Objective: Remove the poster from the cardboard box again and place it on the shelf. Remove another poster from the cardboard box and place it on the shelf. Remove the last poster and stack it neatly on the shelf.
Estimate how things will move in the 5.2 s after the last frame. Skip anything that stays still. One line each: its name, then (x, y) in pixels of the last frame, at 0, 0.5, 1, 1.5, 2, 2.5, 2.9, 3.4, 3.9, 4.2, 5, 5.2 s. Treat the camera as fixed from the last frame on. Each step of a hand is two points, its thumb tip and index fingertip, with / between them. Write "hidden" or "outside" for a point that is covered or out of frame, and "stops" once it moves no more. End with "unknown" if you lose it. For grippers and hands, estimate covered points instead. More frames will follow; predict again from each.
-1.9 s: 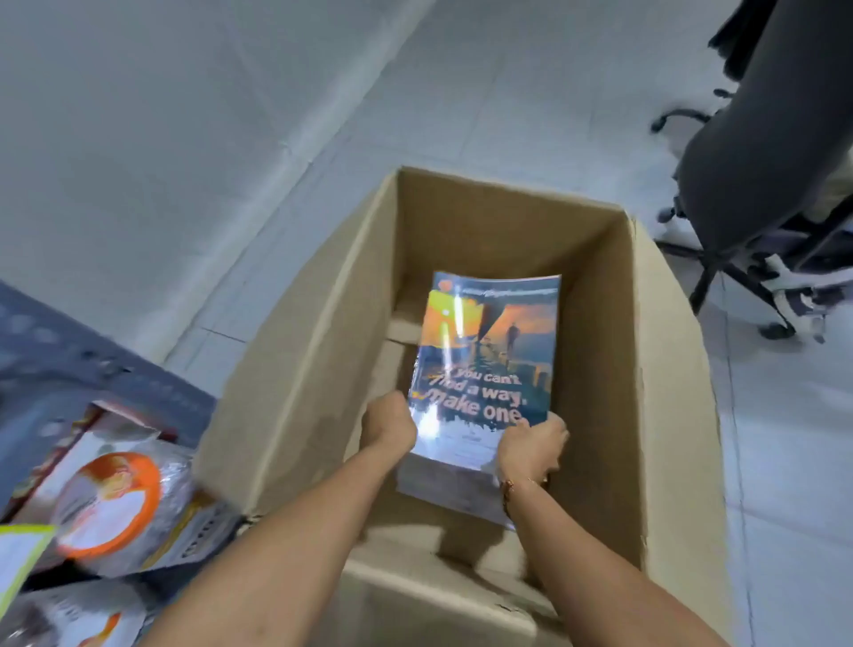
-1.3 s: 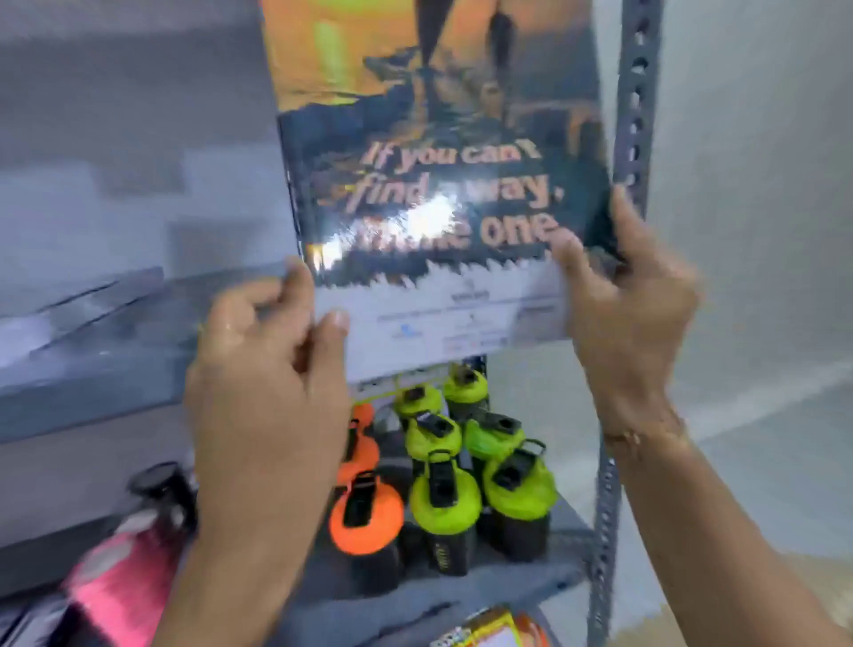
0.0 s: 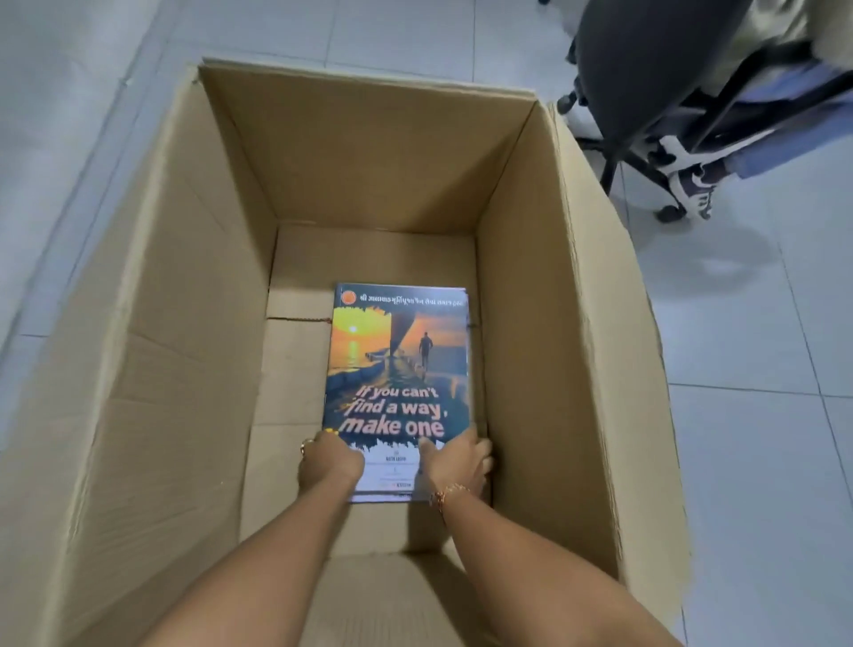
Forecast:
colorful poster booklet ("Present is a gift"): hidden hidden hidden hidden hidden hidden hidden outside hidden hidden (400, 392) (399, 392)
left hand: (348, 457)/(328, 449) (286, 449)/(287, 431) unknown
right hand: (424, 438)/(471, 431) (447, 448)/(473, 439) unknown

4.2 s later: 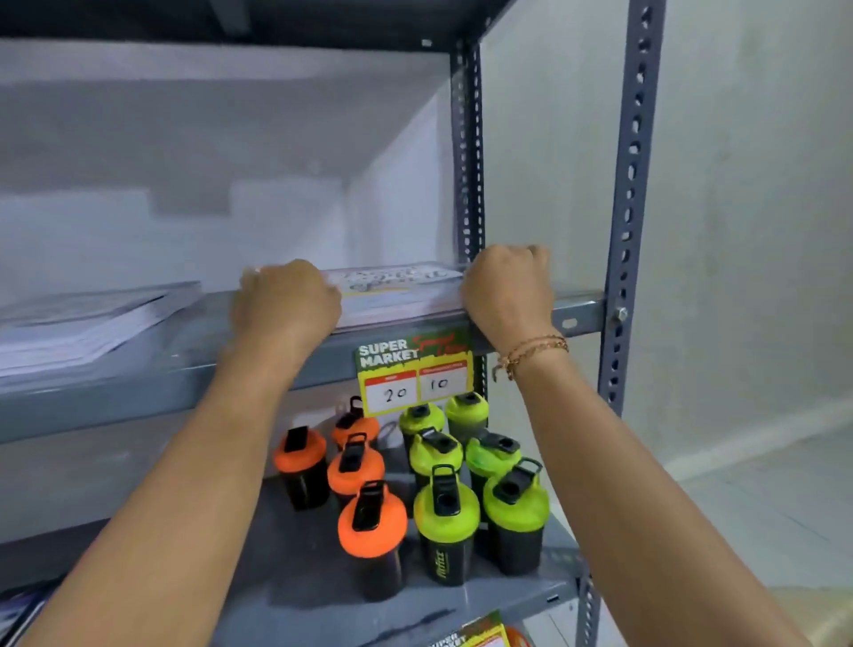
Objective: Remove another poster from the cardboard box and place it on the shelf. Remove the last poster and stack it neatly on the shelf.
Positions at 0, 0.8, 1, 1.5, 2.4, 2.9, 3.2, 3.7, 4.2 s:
colorful poster booklet ("Present is a gift"): hidden outside outside outside (398, 276) (398, 275) (403, 273) (408, 273) (409, 276)
left hand: (328, 286)/(312, 299) outside outside outside (329, 283)/(322, 298) (370, 300)/(355, 302) (352, 296)/(340, 286) (351, 304)/(335, 285) (348, 303)/(330, 276)
right hand: (491, 264)/(476, 275) outside outside outside (484, 264)/(490, 274) (459, 257)/(486, 294) (487, 282)/(494, 285) (493, 290)/(501, 274) (495, 290)/(504, 271)

